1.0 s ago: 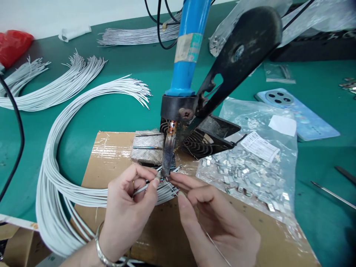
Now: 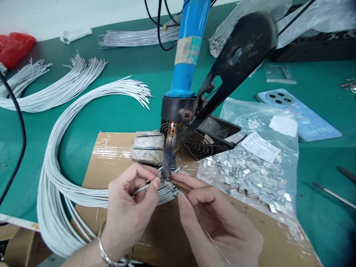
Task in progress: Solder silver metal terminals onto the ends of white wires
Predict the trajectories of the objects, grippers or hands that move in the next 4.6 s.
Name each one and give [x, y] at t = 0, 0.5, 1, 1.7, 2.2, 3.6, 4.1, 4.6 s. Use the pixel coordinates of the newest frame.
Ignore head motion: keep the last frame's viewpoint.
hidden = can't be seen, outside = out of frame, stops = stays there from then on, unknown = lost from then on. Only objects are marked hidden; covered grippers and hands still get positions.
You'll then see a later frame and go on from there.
thin silver solder wire: [207, 234] [207, 233] [206, 233] [205, 232] [204, 232] [203, 229] stops

